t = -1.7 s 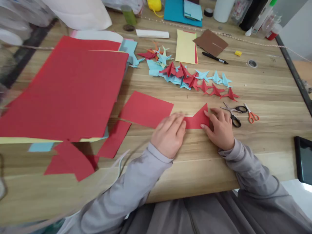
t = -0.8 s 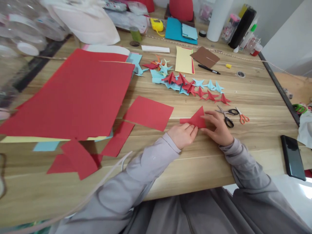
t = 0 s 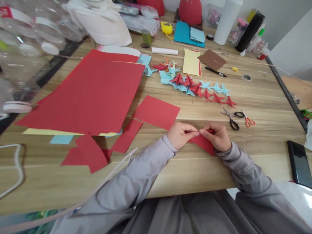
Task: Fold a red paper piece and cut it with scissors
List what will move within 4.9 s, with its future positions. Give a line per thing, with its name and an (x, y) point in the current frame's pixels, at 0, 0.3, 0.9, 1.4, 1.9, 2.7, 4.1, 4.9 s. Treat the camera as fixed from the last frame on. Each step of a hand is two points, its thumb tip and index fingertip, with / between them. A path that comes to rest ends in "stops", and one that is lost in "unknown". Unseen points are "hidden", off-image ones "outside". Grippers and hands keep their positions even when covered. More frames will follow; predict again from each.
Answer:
folded red paper piece: (204, 142) (202, 145) (210, 135) (206, 146) (210, 141) (207, 143) stops
left hand: (200, 133)/(200, 135) (198, 137)/(196, 143) (203, 133)/(200, 125) (200, 133)/(200, 138) (194, 127)/(192, 131) (199, 131)/(198, 137) (200, 134)/(200, 132) (202, 133)/(197, 118)
right hand: (199, 131)/(201, 135) (197, 137)/(199, 138) (208, 123)/(211, 128) (201, 135)/(202, 137) (206, 130)/(209, 133) (203, 133)/(202, 132) (201, 134)/(204, 127) (201, 136)/(203, 125)

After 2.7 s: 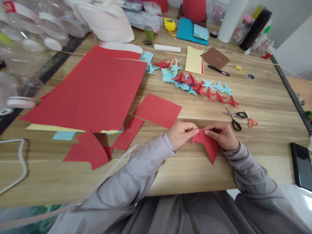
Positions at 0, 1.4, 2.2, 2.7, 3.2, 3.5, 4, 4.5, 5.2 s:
folded red paper piece: (209, 143) (209, 145) (207, 145) (209, 143) (214, 135) (210, 139) (207, 139) (200, 130) (206, 137)
left hand: (201, 131)/(199, 136) (202, 134)/(202, 132) (203, 133)/(198, 118) (203, 134)/(199, 118) (196, 125)/(191, 110) (204, 131)/(197, 116) (202, 131)/(196, 122) (193, 123)/(187, 113) (197, 128)/(193, 122)
right hand: (204, 133)/(203, 131) (203, 134)/(205, 127) (202, 136)/(205, 124) (204, 133)/(206, 125) (213, 126)/(216, 118) (208, 129)/(209, 119) (206, 131)/(209, 119) (217, 122)/(220, 114) (207, 129)/(208, 121)

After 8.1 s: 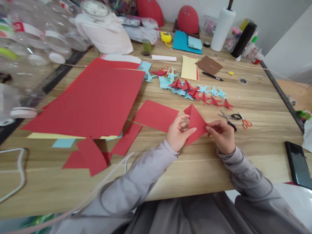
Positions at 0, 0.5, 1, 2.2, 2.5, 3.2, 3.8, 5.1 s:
folded red paper piece: (195, 124) (190, 121) (186, 120) (180, 116) (182, 116) (184, 116) (183, 117) (181, 119)
black-handled scissors: (230, 118) (230, 118) (230, 121) (208, 122) (205, 130) stops
left hand: (199, 129)/(190, 117) (196, 125)/(193, 124) (192, 121)/(188, 121) (184, 115)/(182, 116) (184, 116)/(183, 117) (190, 121)/(185, 120) (192, 126)/(185, 121) (192, 125)/(189, 129)
right hand: (206, 128)/(209, 127) (239, 122)/(239, 119) (234, 125)/(234, 120) (212, 127)/(200, 120) (212, 133)/(193, 138) (210, 133)/(194, 141) (212, 135)/(195, 144) (216, 135)/(196, 141)

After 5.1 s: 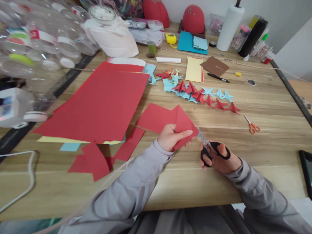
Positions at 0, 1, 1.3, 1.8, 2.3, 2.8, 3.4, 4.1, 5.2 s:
folded red paper piece: (185, 125) (184, 125) (184, 125) (185, 126) (190, 132) (191, 133) (190, 132) (189, 132) (191, 138)
left hand: (196, 132)/(192, 135) (195, 132)/(192, 135) (195, 132)/(192, 135) (190, 122)/(186, 128) (195, 129)/(193, 137) (196, 129)/(192, 139) (194, 128)/(187, 138) (193, 128)/(186, 137) (196, 130)/(192, 136)
right hand: (222, 144)/(200, 150) (220, 148)/(201, 150) (218, 149)/(201, 151) (214, 151)/(200, 152) (221, 146)/(197, 153) (222, 142)/(199, 150) (221, 144)/(202, 151) (218, 145)/(202, 151) (223, 146)/(203, 156)

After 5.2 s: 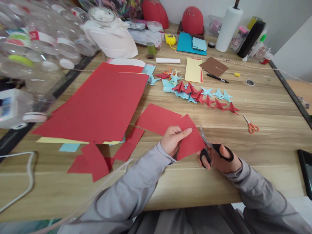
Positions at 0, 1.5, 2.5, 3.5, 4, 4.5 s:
folded red paper piece: (191, 138) (191, 137) (189, 138) (197, 146) stops
left hand: (195, 130)/(192, 136) (193, 129)/(190, 136) (190, 126)/(186, 131) (196, 134)/(195, 136) (195, 132)/(194, 136) (195, 131)/(193, 135)
right hand: (222, 145)/(202, 155) (221, 146)/(212, 155) (222, 146)/(213, 153) (225, 140)/(214, 154) stops

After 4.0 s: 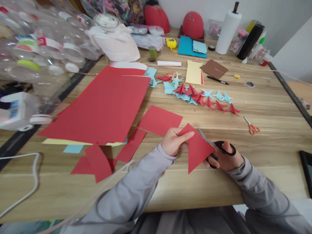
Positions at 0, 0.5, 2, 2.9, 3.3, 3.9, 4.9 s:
folded red paper piece: (197, 147) (196, 146) (190, 134) (195, 136) (203, 151) (206, 138) (198, 138)
black-handled scissors: (214, 147) (213, 147) (213, 145) (214, 128) stops
left hand: (196, 133)/(195, 137) (196, 132)/(194, 136) (185, 122)/(184, 124) (189, 130)/(184, 125) (205, 143)/(202, 139) (193, 127)/(193, 128) (197, 142)/(195, 143)
right hand: (227, 141)/(214, 155) (226, 142)/(213, 155) (211, 149)/(214, 146) (216, 133)/(216, 132) (205, 144)/(206, 146) (216, 133)/(218, 136) (213, 137)/(214, 125)

